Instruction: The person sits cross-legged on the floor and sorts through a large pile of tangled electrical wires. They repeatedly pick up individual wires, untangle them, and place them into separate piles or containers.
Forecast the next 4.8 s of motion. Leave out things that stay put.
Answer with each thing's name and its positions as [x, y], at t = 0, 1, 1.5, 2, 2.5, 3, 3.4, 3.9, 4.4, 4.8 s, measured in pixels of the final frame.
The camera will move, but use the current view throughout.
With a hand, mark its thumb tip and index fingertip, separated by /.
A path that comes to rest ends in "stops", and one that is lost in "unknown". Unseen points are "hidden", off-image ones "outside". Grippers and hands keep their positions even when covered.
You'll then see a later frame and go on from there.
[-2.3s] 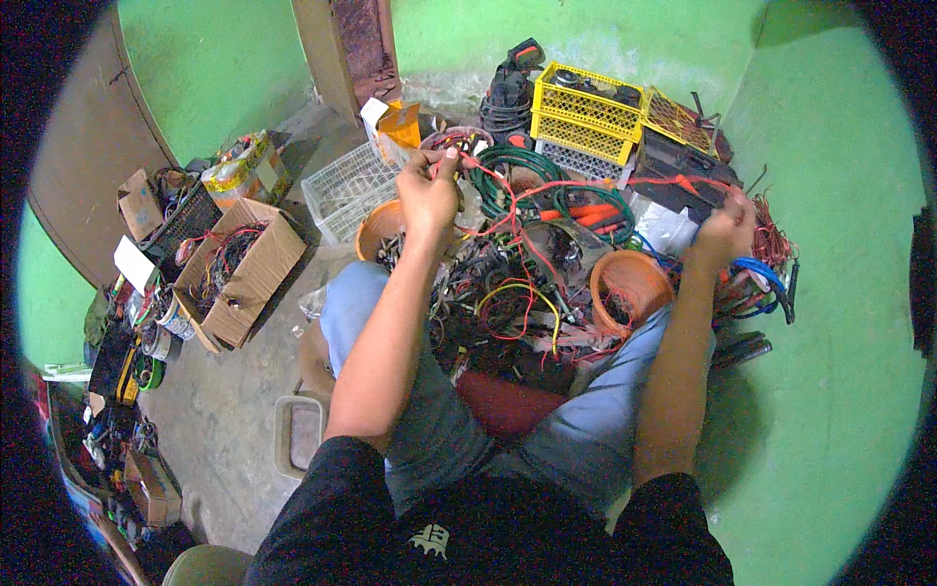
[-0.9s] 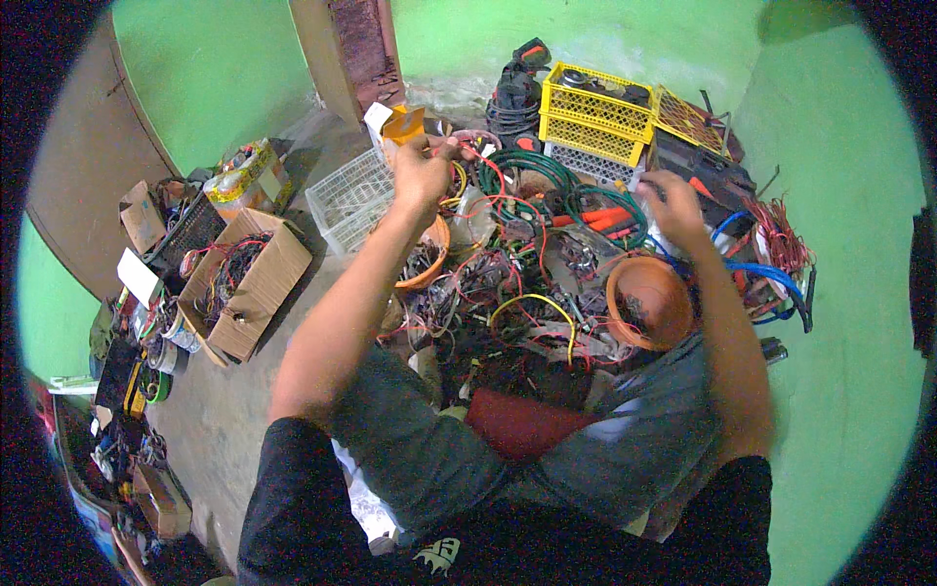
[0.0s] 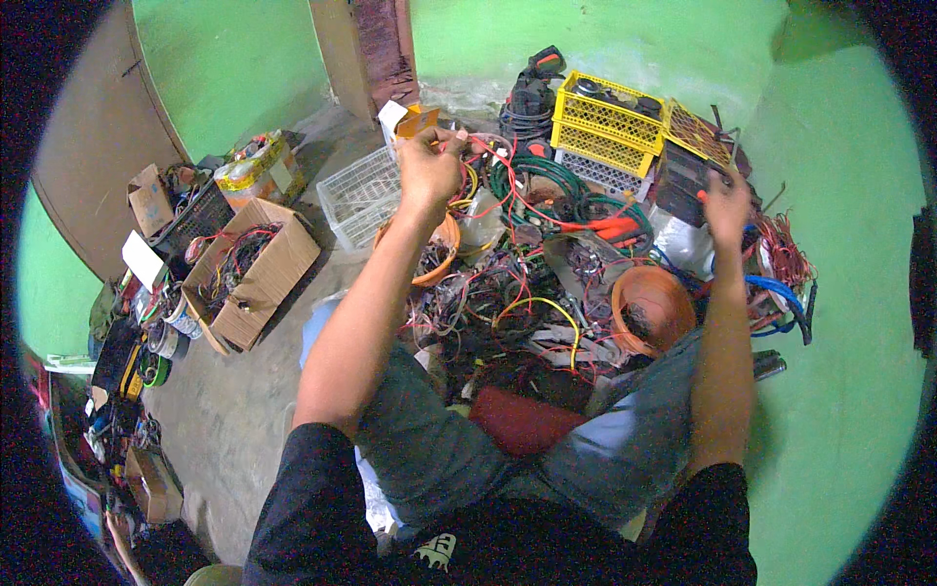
tangled red wire: [524, 202] [587, 219] [601, 231] [604, 233] [614, 248] [592, 256] [573, 261] [588, 265] stops
left hand: [467, 130]/[466, 139] [550, 154]/[550, 166] [566, 164]/[563, 174] [581, 183]/[580, 179] [585, 187]/[585, 186] [571, 174]/[566, 174] [578, 179]/[573, 183] [566, 182]/[569, 186] [578, 193]/[572, 189] [584, 187]/[571, 184]
right hand: [715, 176]/[721, 172] [634, 204]/[634, 190] [621, 198]/[616, 202] [622, 196]/[624, 189] [620, 192]/[623, 189] [591, 206]/[588, 198] [602, 210]/[603, 203] [593, 218]/[591, 212] stops

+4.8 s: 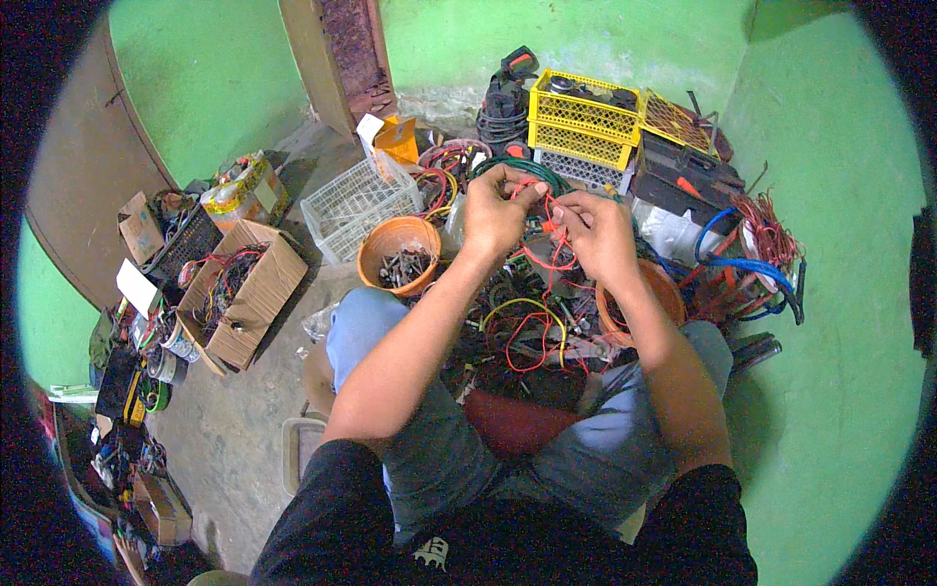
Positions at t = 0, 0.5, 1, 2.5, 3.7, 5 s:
tangled red wire: [553, 267] [568, 267] [553, 266] [506, 225] [516, 223] [513, 221]
left hand: [546, 186]/[535, 185] [540, 185]/[535, 183] [530, 178]/[525, 177] [449, 146]/[447, 147] [462, 148]/[456, 151] [452, 150]/[447, 154]
right hand: [559, 211]/[556, 209] [566, 204]/[564, 205] [560, 212]/[555, 214] [667, 167]/[651, 184] [513, 249]/[525, 238] [626, 188]/[619, 171]

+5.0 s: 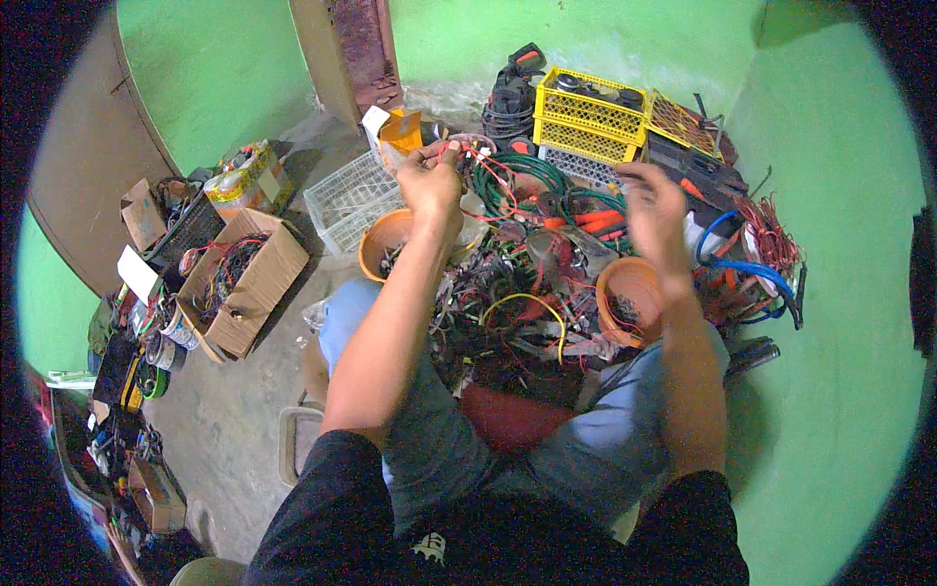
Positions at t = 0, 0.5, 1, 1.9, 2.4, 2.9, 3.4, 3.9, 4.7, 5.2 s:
tangled red wire: [517, 214] [527, 225] [517, 226] [526, 217] [506, 191] [525, 218] [492, 192] [526, 212] [523, 204] [502, 197]
left hand: [458, 142]/[453, 146] [479, 144]/[473, 147] [465, 145]/[460, 148] [472, 139]/[465, 142] [438, 131]/[433, 135] [473, 138]/[465, 141] [416, 129]/[413, 134] [462, 134]/[455, 138] [460, 132]/[455, 135] [431, 126]/[425, 129]
right hand: [632, 185]/[625, 168] [522, 228]/[516, 233] [535, 240]/[528, 259] [531, 231]/[537, 240] [744, 186]/[745, 183] [530, 233]/[535, 237] [757, 183]/[745, 177] [540, 225]/[547, 210] [683, 163]/[677, 158] [682, 196]/[684, 211]

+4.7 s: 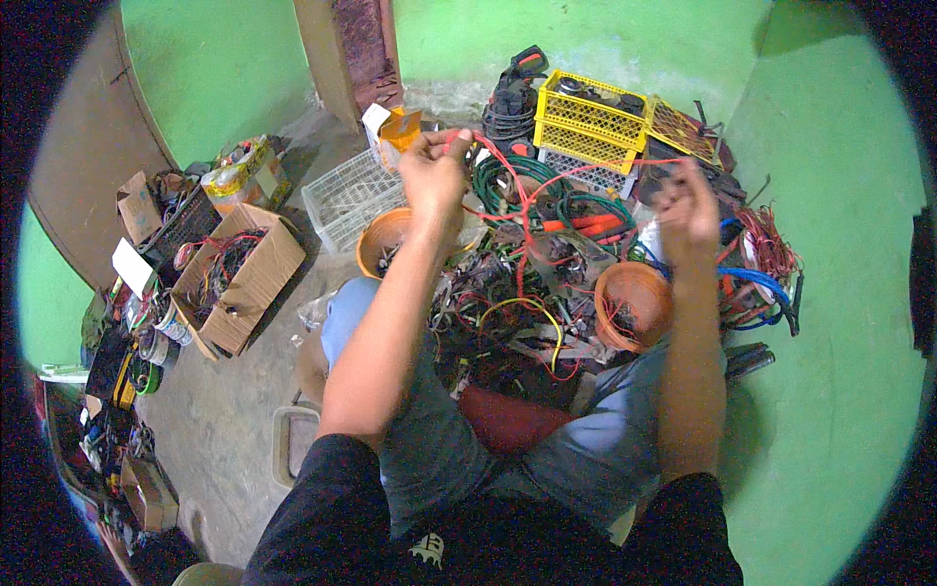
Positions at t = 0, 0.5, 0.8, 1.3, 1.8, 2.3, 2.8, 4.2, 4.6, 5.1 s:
tangled red wire: [526, 208] [503, 200] [532, 224] [507, 187] [531, 216] [513, 202] [518, 196] [537, 216] [523, 204] [539, 219]
left hand: [465, 134]/[459, 138] [436, 127]/[429, 130] [479, 136]/[473, 139] [439, 125]/[432, 129] [473, 134]/[466, 138] [456, 125]/[449, 129] [445, 123]/[439, 129] [487, 130]/[480, 134] [458, 127]/[451, 131] [482, 135]/[474, 137]
right hand: [684, 172]/[678, 166] [680, 204]/[682, 218] [548, 228]/[546, 224] [719, 189]/[729, 184] [558, 228]/[555, 224] [668, 188]/[676, 160] [617, 187]/[603, 187] [540, 238]/[533, 247] [742, 195]/[748, 189] [541, 223]/[540, 226]

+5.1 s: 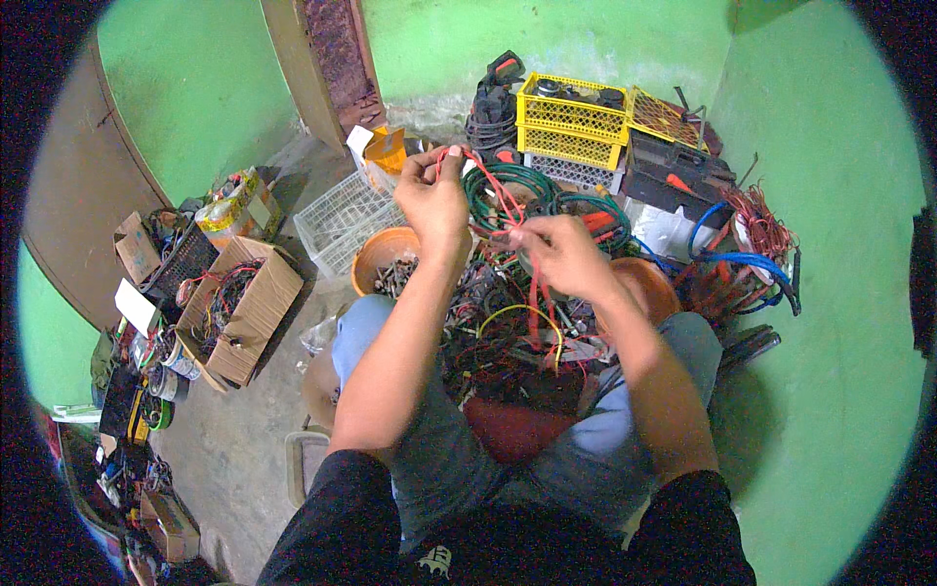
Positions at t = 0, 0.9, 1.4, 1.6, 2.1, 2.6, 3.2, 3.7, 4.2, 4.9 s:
tangled red wire: [518, 227] [497, 219] [513, 206] [500, 207] [532, 245] [546, 248] [546, 250] [562, 268] [555, 270] [551, 257]
left hand: [451, 150]/[444, 153] [431, 147]/[424, 153] [437, 148]/[431, 153] [429, 150]/[425, 155] [487, 162]/[484, 165] [525, 183]/[530, 188] [533, 206]/[531, 200] [540, 191]/[531, 195] [531, 184]/[523, 191] [525, 177]/[523, 182]
right hand: [521, 231]/[521, 234] [519, 220]/[525, 217] [623, 182]/[608, 187] [719, 165]/[705, 165] [555, 205]/[547, 196] [572, 198]/[570, 196] [576, 200]/[576, 192] [564, 201]/[563, 201] [550, 206]/[549, 204] [556, 209]/[560, 205]

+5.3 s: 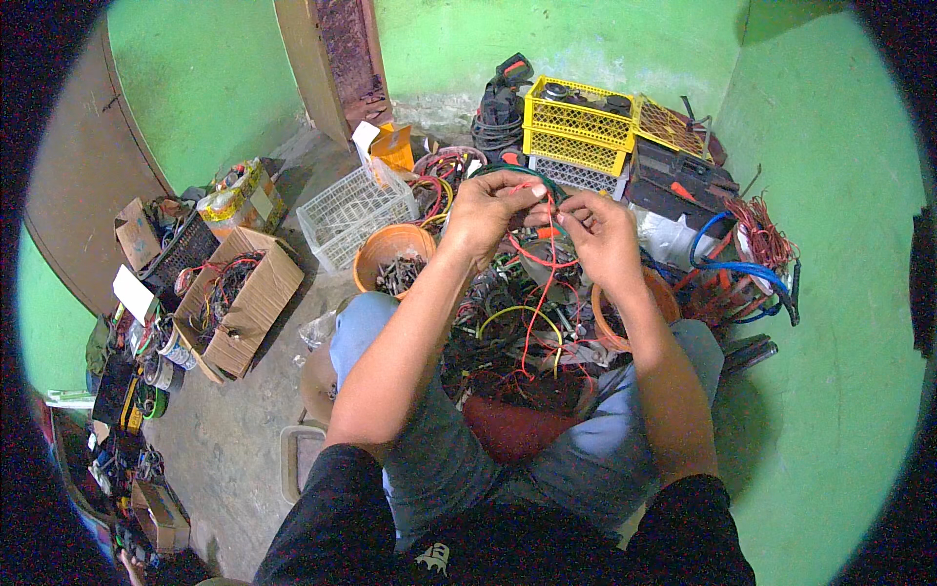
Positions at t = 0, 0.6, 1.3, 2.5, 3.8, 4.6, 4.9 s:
tangled red wire: [555, 264] [560, 271] [563, 274] [549, 244] [528, 219] [550, 231] [561, 217]
left hand: [537, 186]/[539, 184] [542, 197]/[543, 195] [545, 202]/[545, 198] [538, 223]/[538, 214] [522, 214]/[525, 209] stops
right hand: [562, 220]/[565, 212] [561, 226]/[556, 219] [549, 232]/[550, 228] [620, 198]/[606, 198] [588, 209]/[580, 197] [573, 224]/[556, 221] [717, 170]/[703, 170]

